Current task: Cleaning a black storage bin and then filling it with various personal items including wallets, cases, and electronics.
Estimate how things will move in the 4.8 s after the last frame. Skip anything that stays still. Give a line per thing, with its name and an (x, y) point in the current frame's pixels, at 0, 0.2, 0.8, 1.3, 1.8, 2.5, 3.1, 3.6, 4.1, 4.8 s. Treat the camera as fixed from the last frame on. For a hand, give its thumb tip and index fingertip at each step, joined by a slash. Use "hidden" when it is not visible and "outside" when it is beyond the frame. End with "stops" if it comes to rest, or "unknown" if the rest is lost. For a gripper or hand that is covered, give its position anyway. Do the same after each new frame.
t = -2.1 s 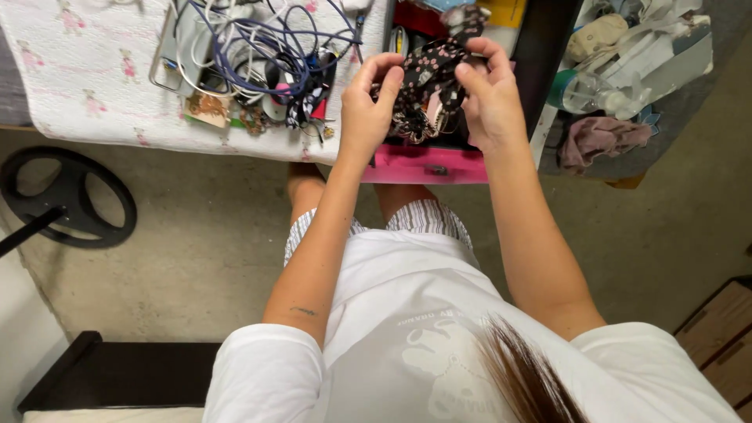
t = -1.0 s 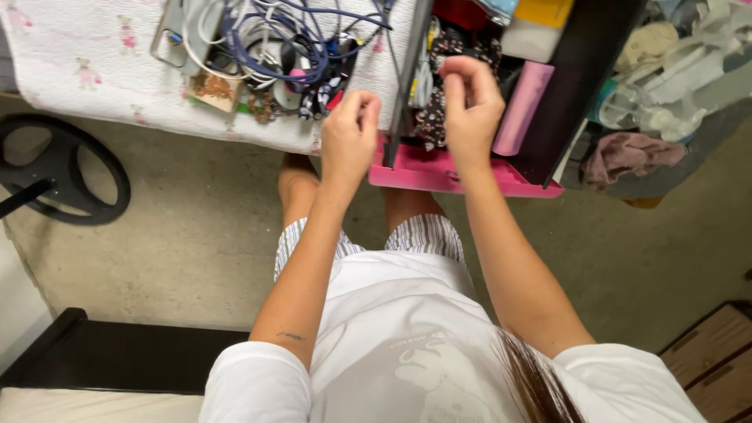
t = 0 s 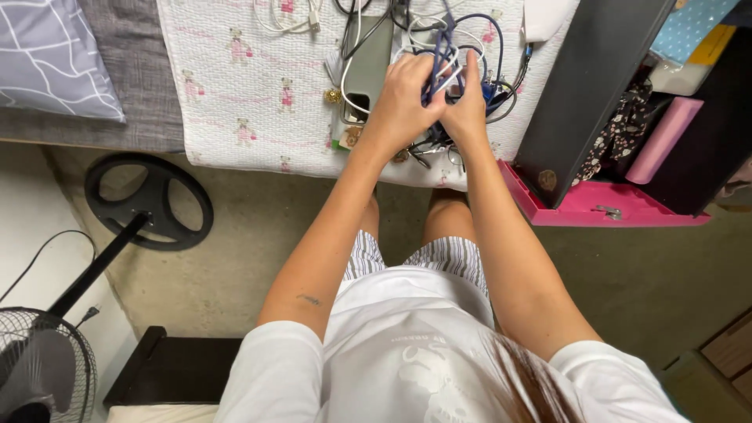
bundle of blue, white and black cables: (444, 65) (426, 45) (408, 29) (506, 62) (685, 138) outside outside (739, 143) outside outside
left hand: (433, 85)/(429, 65) (386, 47)/(384, 25) (378, 5)/outside (499, 18)/(507, 18) (657, 149)/(634, 122) (600, 209)/(591, 160) outside outside outside outside
right hand: (432, 90)/(463, 53) (465, 45)/(466, 40) (438, 43)/(447, 23) (581, 94)/(568, 54) (716, 165)/(716, 153) outside outside outside outside outside

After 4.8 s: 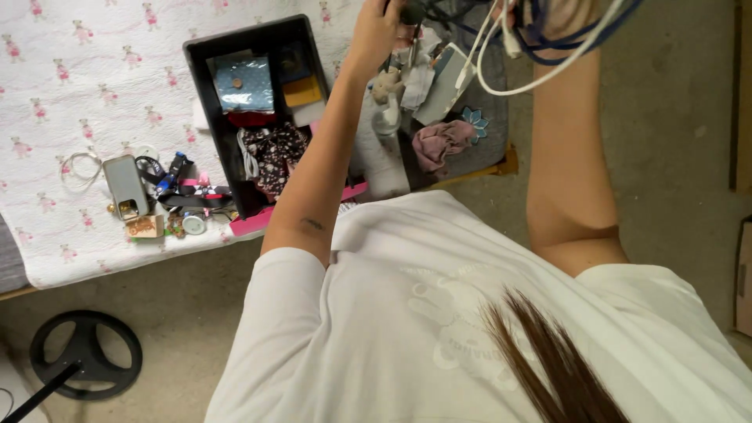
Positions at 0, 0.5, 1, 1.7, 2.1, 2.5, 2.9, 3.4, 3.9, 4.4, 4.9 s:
bundle of blue, white and black cables: (535, 26) (448, 39) (431, 49) (387, 24) stops
gray phone case: (126, 187) (126, 187) (126, 187) (126, 187) (126, 187) (126, 187) (126, 187) (126, 187) (80, 184) (93, 166) (235, 161)
small coiled white cable: (82, 168) (82, 168) (82, 168) (82, 168) (82, 168) (82, 168) (82, 168) (82, 168) (67, 171) (12, 175) (124, 189)
left hand: (400, 1)/outside (416, 55)/(410, 62) (415, 71)/(410, 67) (234, 153)/(239, 152) (119, 278)/(130, 273) (77, 294)/(96, 292) (93, 240)/(99, 241) (92, 196)/(87, 192) (104, 185)/(102, 180) (40, 173)/(54, 176) (141, 174)/(161, 176)
right hand: (459, 2)/outside (464, 38)/(467, 30) (444, 56)/(468, 13) (281, 106)/(274, 105) (123, 216)/(123, 214) (90, 235)/(88, 235) (112, 213)/(110, 209) (153, 202)/(157, 179) (125, 192)/(112, 189) (123, 164)/(128, 158) (258, 163)/(255, 155)

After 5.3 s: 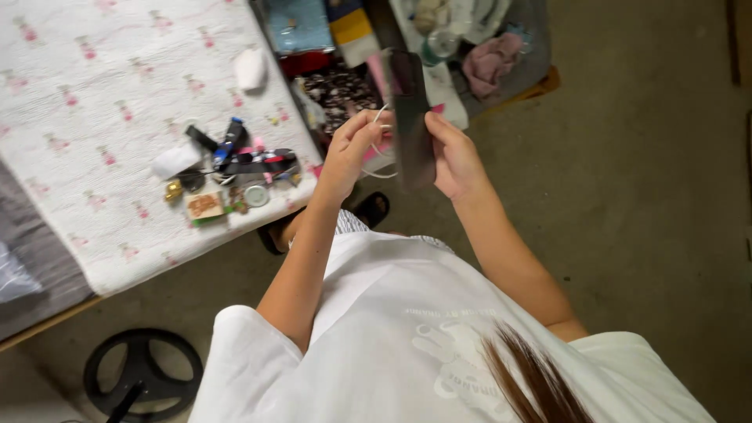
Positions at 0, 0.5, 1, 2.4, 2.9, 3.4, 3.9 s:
gray phone case: (409, 118) (484, 60) (507, 26) outside stops
small coiled white cable: (380, 147) (465, 43) outside hidden hidden hidden hidden
black patterned lanyard with blue buckle: (237, 150) (237, 150) (237, 150) (237, 150) (237, 150) (194, 138) (149, 91)
left hand: (374, 124)/(390, 125) (464, 48)/(466, 51) (495, 7)/(490, 1) (197, 205)/(206, 202) (148, 181)/(167, 184) (154, 168)/(160, 169) (151, 146)/(150, 148)
right hand: (432, 117)/(418, 112) (509, 62)/(506, 55) (529, 14)/(524, 10) (220, 135)/(217, 139) (168, 130)/(165, 131) (199, 127)/(168, 110) (150, 95)/(150, 96)

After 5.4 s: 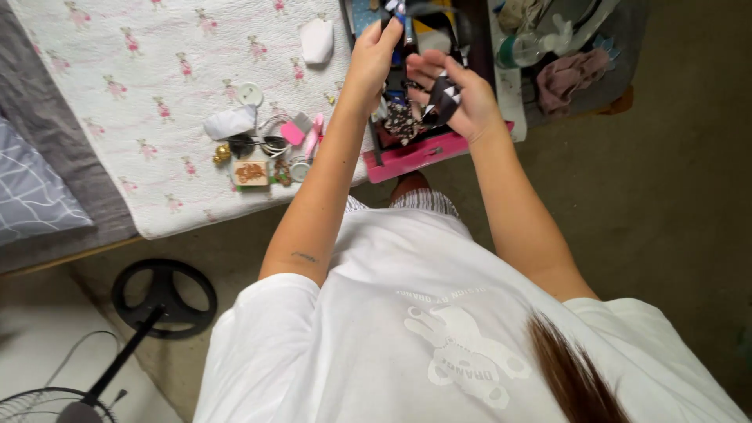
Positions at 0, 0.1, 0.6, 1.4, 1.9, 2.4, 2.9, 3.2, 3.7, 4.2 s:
black patterned lanyard with blue buckle: (423, 68) (420, 66) (402, 70) (355, 85) stops
small red cube: (312, 150) (312, 150) (312, 150) (312, 150) (312, 155) (309, 142) (351, 116) (451, 94) (514, 1) hidden
left hand: (397, 23)/(406, 34) (400, 21)/(409, 35) (384, 61)/(389, 72) (324, 97)/(325, 99) (248, 159)/(252, 162) (247, 142)/(249, 144) (321, 104)/(312, 89) (440, 78)/(433, 59) (476, 25)/(475, 21) (442, 45)/(443, 48)
right hand: (452, 55)/(428, 54) (442, 55)/(417, 55) (400, 90)/(394, 82) (359, 87)/(354, 88) (285, 163)/(279, 143) (270, 132)/(267, 130) (339, 98)/(330, 91) (463, 70)/(447, 62) (540, 29)/(547, 18) (499, 22)/(493, 18)

